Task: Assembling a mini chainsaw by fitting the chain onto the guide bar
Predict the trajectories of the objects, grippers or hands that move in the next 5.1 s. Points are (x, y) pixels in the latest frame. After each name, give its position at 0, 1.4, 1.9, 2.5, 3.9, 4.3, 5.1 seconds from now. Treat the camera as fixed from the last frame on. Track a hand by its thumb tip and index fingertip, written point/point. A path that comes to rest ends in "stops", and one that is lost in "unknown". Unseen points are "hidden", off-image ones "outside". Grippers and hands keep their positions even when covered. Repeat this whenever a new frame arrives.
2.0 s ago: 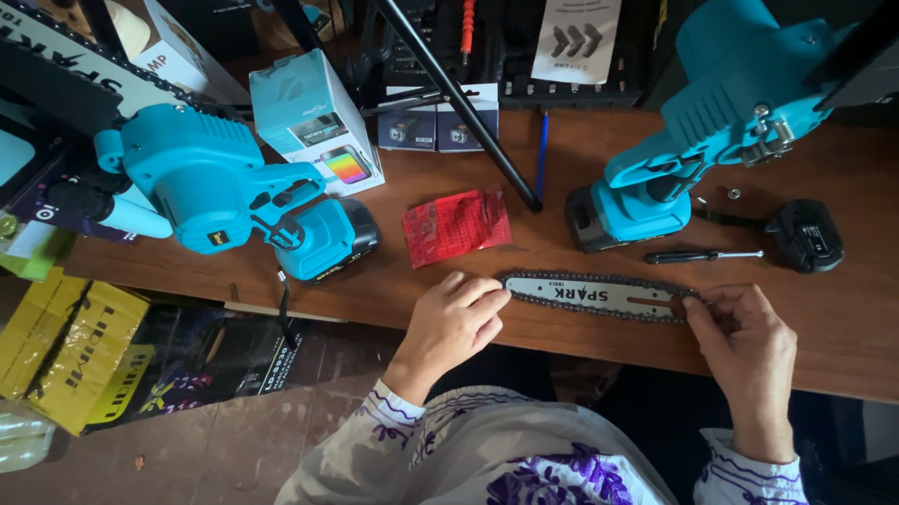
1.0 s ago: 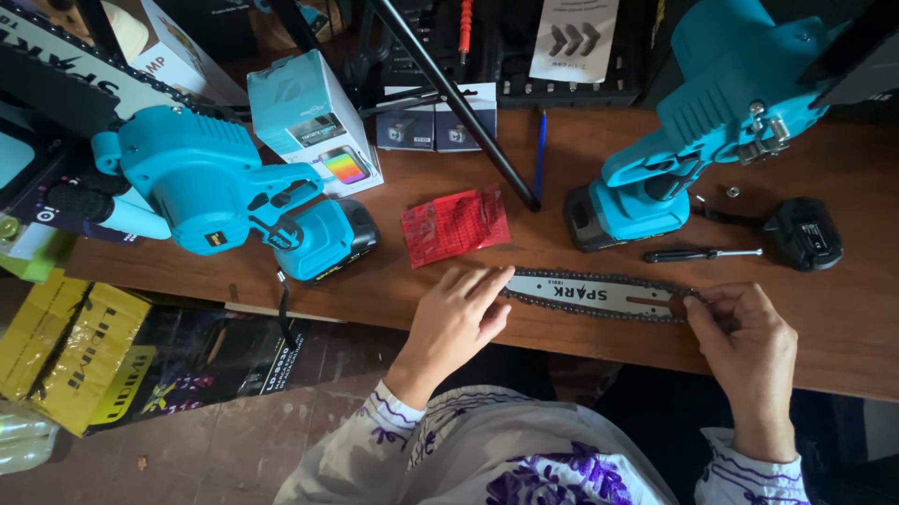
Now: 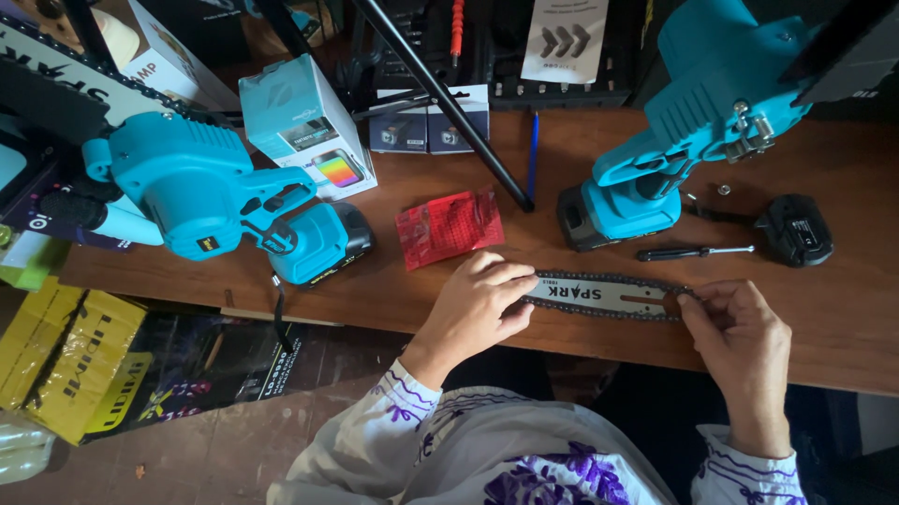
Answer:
left hand: (531, 299)/(535, 281) (573, 313)/(578, 296) (578, 303)/(581, 298) (568, 303)/(586, 294) (573, 306)/(586, 296) (574, 307)/(588, 296) (574, 300)/(592, 281)
right hand: (685, 301)/(698, 300) (686, 301)/(698, 300) (684, 306)/(696, 301) (686, 301)/(699, 296) (690, 292)/(687, 269) (694, 294)/(683, 273) (696, 300)/(680, 280)

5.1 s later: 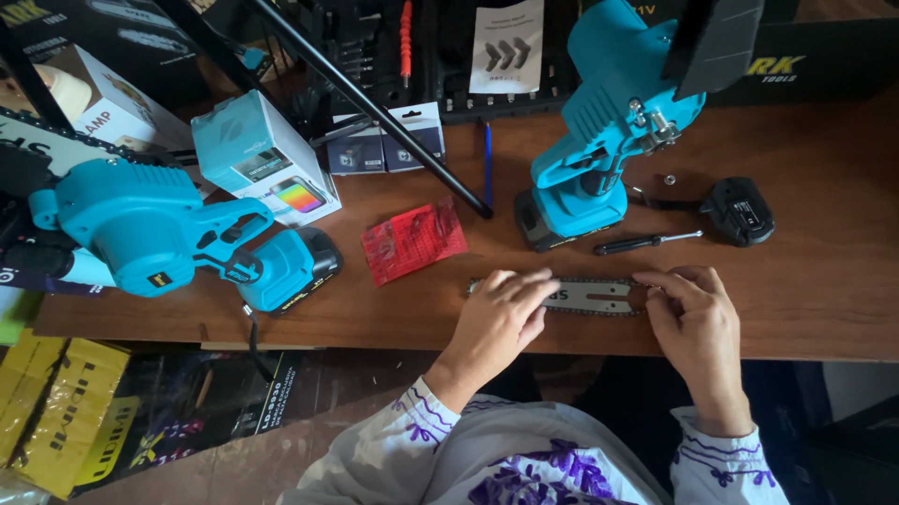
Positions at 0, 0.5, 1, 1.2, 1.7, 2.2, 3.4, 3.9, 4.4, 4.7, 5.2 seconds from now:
left hand: (541, 305)/(556, 284) (509, 308)/(501, 263) (515, 309)/(508, 257) (521, 306)/(528, 259) (554, 314)/(566, 262) (549, 319)/(561, 265) (482, 304)/(485, 262) (492, 300)/(502, 296) stops
right hand: (657, 293)/(641, 275) (660, 296)/(644, 277) (659, 297)/(645, 279) (661, 298)/(645, 280) (661, 296)/(646, 280) (666, 297)/(656, 277) (584, 316)/(575, 296) (585, 317)/(576, 296) (587, 318)/(575, 295) (592, 318)/(584, 294) (637, 319)/(645, 307)

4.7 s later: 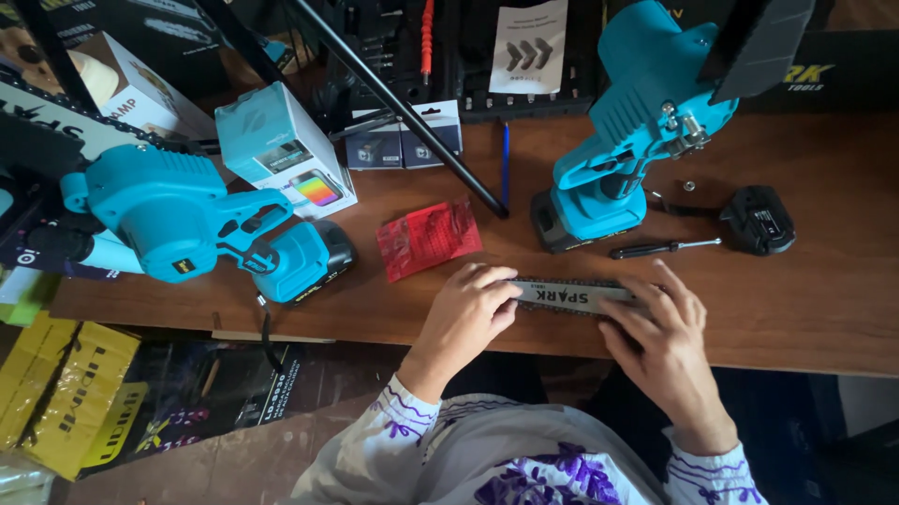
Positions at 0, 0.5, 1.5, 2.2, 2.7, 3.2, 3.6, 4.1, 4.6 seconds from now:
SPARK guide bar with chain: (570, 296) (574, 298) (575, 299) (576, 299) (577, 299) (570, 317) (575, 332) (580, 343) (611, 328)
left hand: (511, 302)/(516, 296) (512, 301)/(515, 300) (510, 303)/(514, 297) (511, 303)/(515, 297) (510, 304)/(515, 298) (506, 367)/(509, 321) (503, 349)/(510, 336) (504, 358)/(511, 349) (558, 329)/(567, 318)
right hand: (607, 324)/(600, 300) (653, 327)/(661, 315) (678, 329)/(681, 315) (679, 327)/(682, 317) (605, 350)/(626, 294) (597, 358)/(609, 309) (602, 359)/(611, 324) (612, 365)/(619, 334) (667, 341)/(654, 324)

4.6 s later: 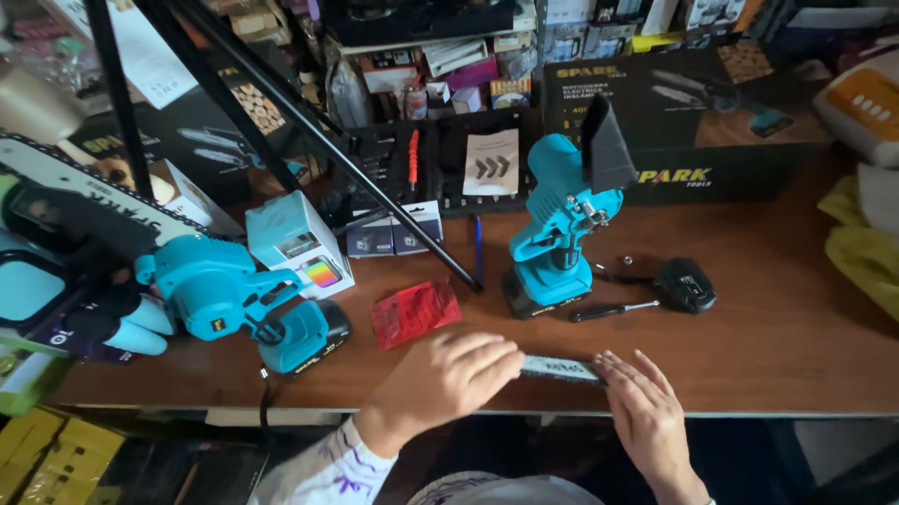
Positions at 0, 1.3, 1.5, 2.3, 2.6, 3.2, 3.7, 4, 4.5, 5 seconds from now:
SPARK guide bar with chain: (559, 369) (597, 288) (596, 276) (583, 248) (563, 242) (548, 165) (546, 157) (560, 176) (569, 186) (566, 186)
left hand: (513, 367)/(518, 354) (585, 295)/(579, 275) (579, 301)/(570, 278) (549, 321)/(543, 300) (547, 307)/(540, 290) (557, 234)/(542, 220) (555, 213)/(544, 202) (570, 222)/(558, 213) (574, 230)/(565, 217) (575, 229)/(563, 217)
right hand: (612, 384)/(599, 370) (584, 330)/(576, 323) (581, 331)/(579, 317) (578, 324)/(582, 296) (569, 317)/(568, 295) (600, 266)/(609, 254) (602, 237)/(620, 229) (600, 236)/(618, 232) (596, 228)/(608, 224) (605, 219)/(615, 218)

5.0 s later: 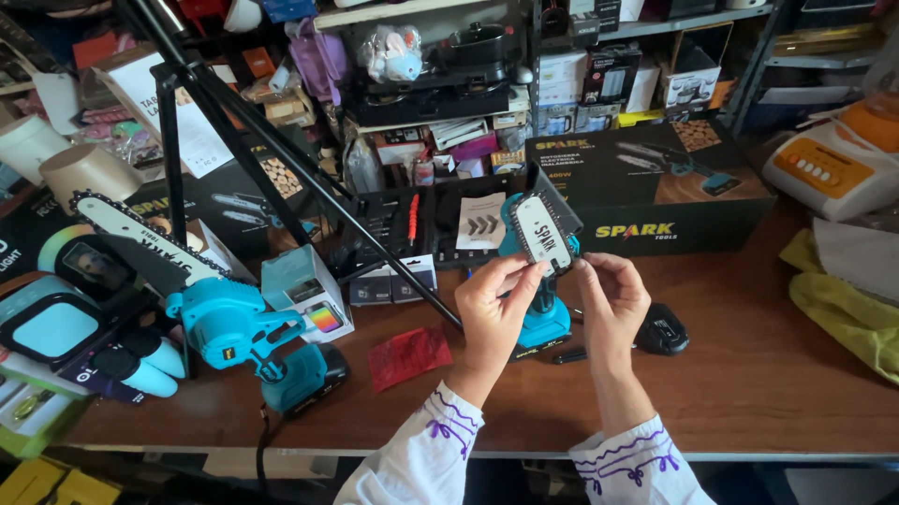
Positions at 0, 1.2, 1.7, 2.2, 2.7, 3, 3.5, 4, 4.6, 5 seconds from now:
SPARK guide bar with chain: (541, 233) (534, 237) (537, 238) (523, 227) stops
right hand: (580, 262)/(588, 261) (576, 268)/(584, 261) (577, 258)/(585, 238) (580, 257)/(588, 234) (570, 259)/(574, 224) (575, 258)/(580, 207) (587, 226)/(569, 209) (606, 222)/(591, 212) (595, 235)/(582, 203) (564, 268)/(577, 210)

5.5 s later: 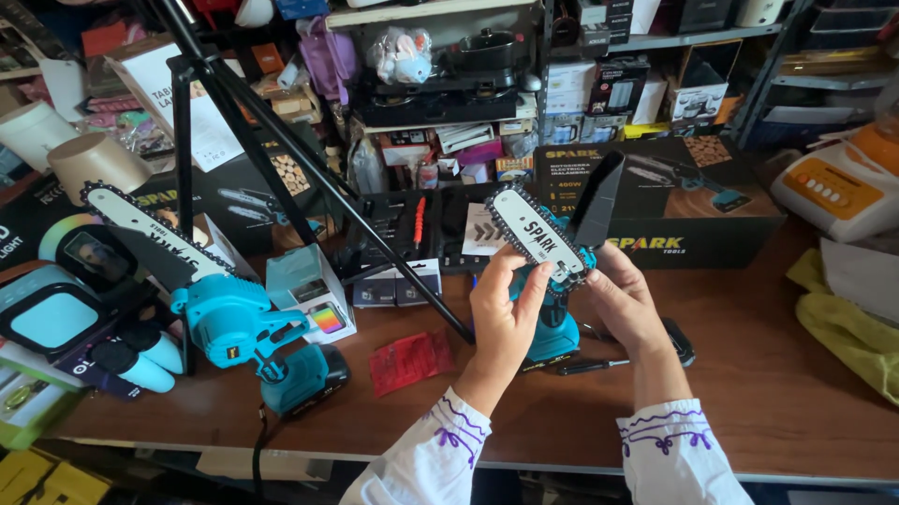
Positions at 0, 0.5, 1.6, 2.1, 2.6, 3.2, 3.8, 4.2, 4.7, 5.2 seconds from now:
right hand: (586, 271)/(583, 232) (588, 275)/(589, 239) (590, 288)/(592, 248) (587, 287)/(590, 245) (585, 283)/(590, 240) (595, 235)/(585, 210) (607, 233)/(587, 214) stops

